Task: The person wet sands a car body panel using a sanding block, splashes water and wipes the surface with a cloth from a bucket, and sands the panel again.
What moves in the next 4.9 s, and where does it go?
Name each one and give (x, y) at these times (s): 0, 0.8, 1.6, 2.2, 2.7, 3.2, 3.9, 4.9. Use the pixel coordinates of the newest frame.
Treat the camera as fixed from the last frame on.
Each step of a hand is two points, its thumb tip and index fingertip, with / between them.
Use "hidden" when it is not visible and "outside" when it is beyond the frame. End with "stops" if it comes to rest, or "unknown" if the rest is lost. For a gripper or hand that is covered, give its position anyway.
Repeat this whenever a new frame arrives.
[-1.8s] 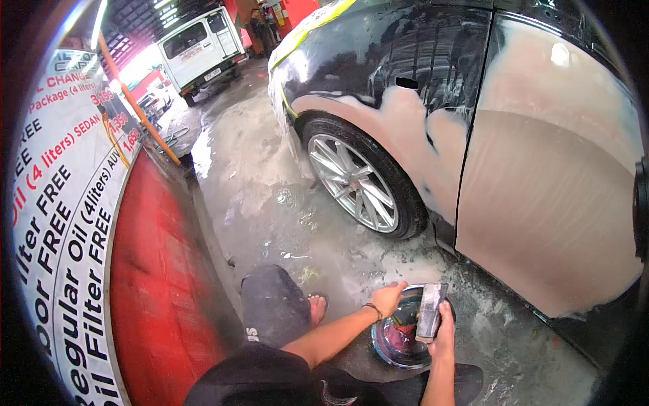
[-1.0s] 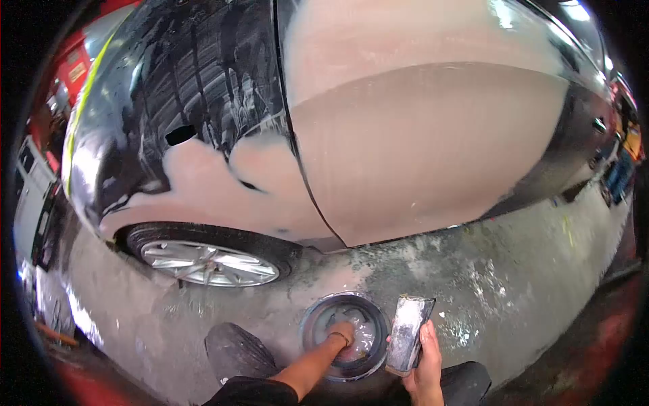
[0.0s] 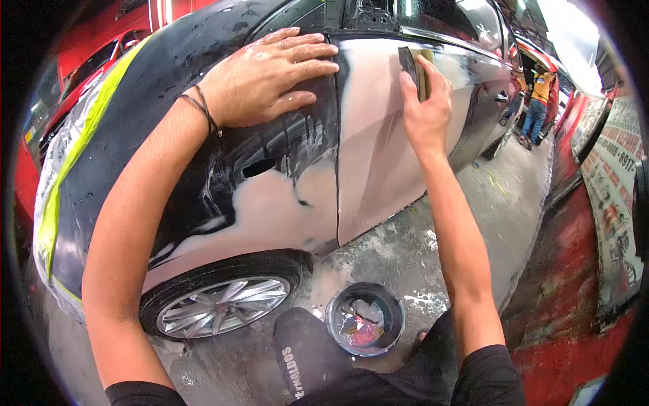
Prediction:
sanding block wrapped in sandpaper: (414, 73) (396, 82) (362, 133) (364, 92) (451, 87) (450, 72) (372, 123) (379, 94)
left hand: (305, 92)/(334, 64) (263, 102)/(294, 73) (282, 104)/(297, 63) (279, 102)/(290, 59) (266, 95)/(290, 60) (254, 103)/(284, 64) (255, 104)/(280, 64) (253, 106)/(277, 63)
right hand: (402, 76)/(418, 59) (382, 99)/(392, 82) (343, 146)/(358, 123) (340, 106)/(352, 84) (440, 85)/(451, 80) (434, 72)/(446, 63) (365, 134)/(368, 113) (367, 117)/(376, 94)

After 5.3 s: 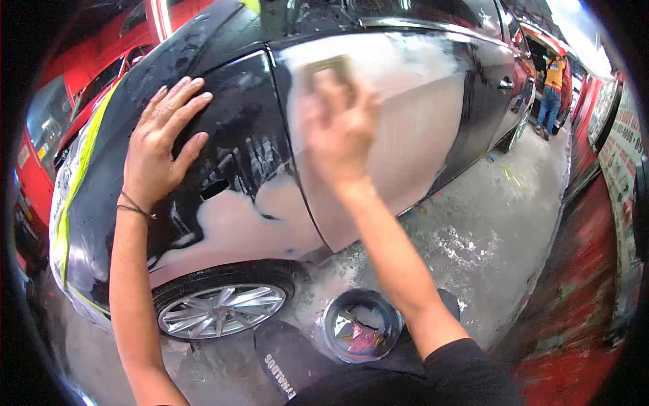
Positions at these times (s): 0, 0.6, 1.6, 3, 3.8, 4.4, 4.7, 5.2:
sanding block wrapped in sandpaper: (330, 79) (315, 123) (337, 96) (312, 89) (305, 134) (432, 56) (318, 94) (338, 100)
right hand: (314, 101)/(322, 74) (311, 144)/(317, 111) (346, 117)/(336, 95) (316, 118)/(302, 92) (289, 153)/(293, 127) (422, 60)/(432, 49) (314, 119)/(320, 90) (331, 128)/(332, 99)

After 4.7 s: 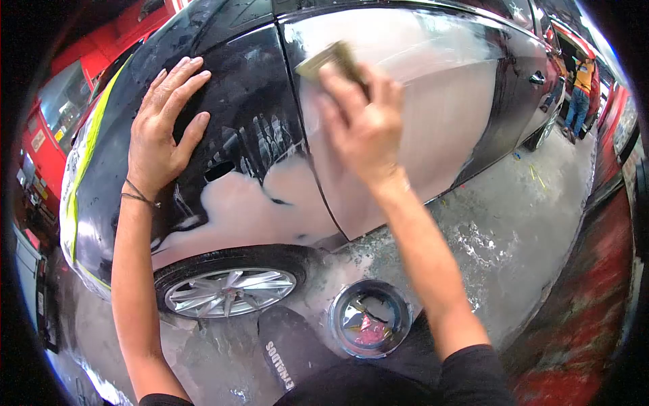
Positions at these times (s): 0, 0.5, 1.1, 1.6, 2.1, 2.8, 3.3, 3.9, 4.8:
sanding block wrapped in sandpaper: (334, 69) (357, 76) (443, 54) (353, 2) (337, 3) (331, 100) (353, 69) (460, 47) (441, 41)
right hand: (330, 96)/(335, 64) (349, 108)/(349, 75) (426, 63)/(440, 47) (341, 28)/(344, 5) (331, 23)/(332, 0) (327, 122)/(324, 93) (353, 101)/(350, 73) (444, 52)/(456, 43) (427, 48)/(441, 32)

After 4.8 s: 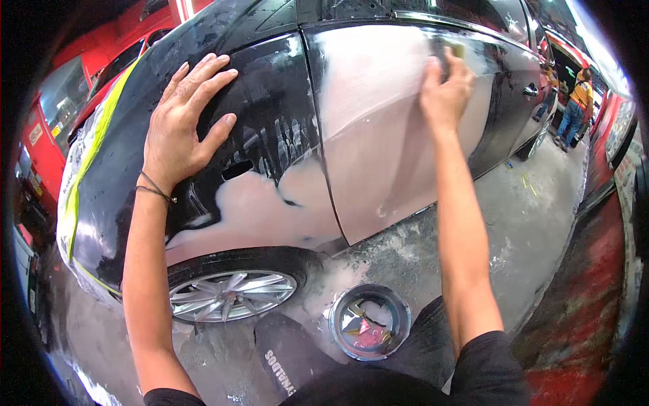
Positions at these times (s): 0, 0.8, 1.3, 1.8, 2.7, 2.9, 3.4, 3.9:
sanding block wrapped in sandpaper: (446, 58) (371, 63) (369, 29) (430, 51) (383, 239) (376, 263) (380, 266) (387, 258)
left hand: (224, 112)/(233, 69) (221, 113)/(232, 70) (219, 114)/(231, 72) (221, 113)/(233, 73) (363, 133)/(379, 77) (439, 102)/(452, 64) (317, 177)/(334, 115) (441, 96)/(455, 62)
right hand: (433, 64)/(446, 50) (356, 87)/(365, 61) (360, 56)/(364, 34) (415, 64)/(426, 50) (376, 255)/(381, 236) (370, 278)/(376, 260) (375, 281)/(379, 264) (382, 273)/(388, 255)

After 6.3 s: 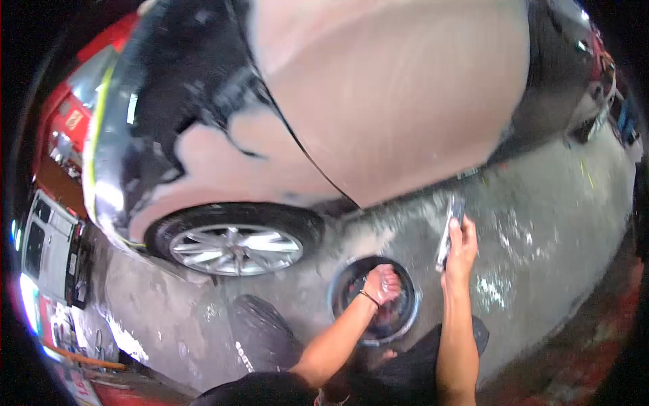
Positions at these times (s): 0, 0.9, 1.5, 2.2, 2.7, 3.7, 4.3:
sanding block wrapped in sandpaper: (450, 231) (414, 222) (426, 225) (400, 225) (423, 225) (368, 170) (259, 53)
left hand: (387, 261)/(381, 270) (450, 9)/outside unknown
right hand: (454, 222)/(455, 213) (411, 217)/(415, 207) (423, 220)/(426, 211) (395, 226)/(402, 210) (417, 222)/(426, 208) (362, 189)/(370, 159) (250, 81)/(249, 51)

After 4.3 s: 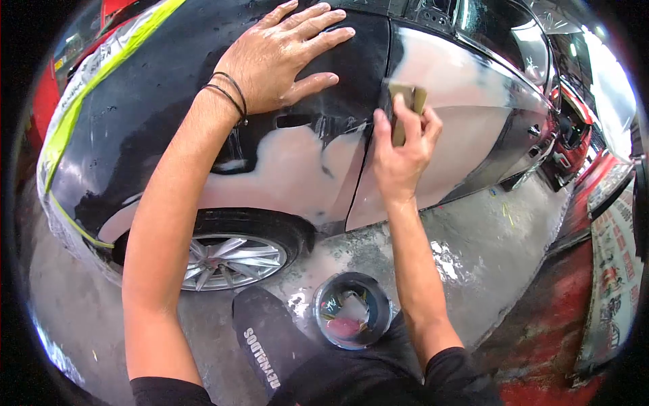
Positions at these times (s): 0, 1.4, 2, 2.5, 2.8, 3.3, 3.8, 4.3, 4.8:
sanding block wrapped in sandpaper: (405, 109) (419, 36) (434, 75) (453, 76) (465, 57) (492, 67) (503, 90) (499, 101) (486, 96)
left hand: (331, 74)/(350, 30) (321, 73)/(347, 32) (319, 73)/(348, 31) (318, 72)/(349, 31) (319, 70)/(351, 31) stops
right hand: (378, 120)/(397, 100) (417, 64)/(416, 40) (439, 90)/(440, 67) (455, 92)/(460, 74) (465, 77)/(471, 56) (484, 72)/(492, 62) (487, 93)/(500, 85) (482, 106)/(495, 98) (469, 104)/(482, 90)

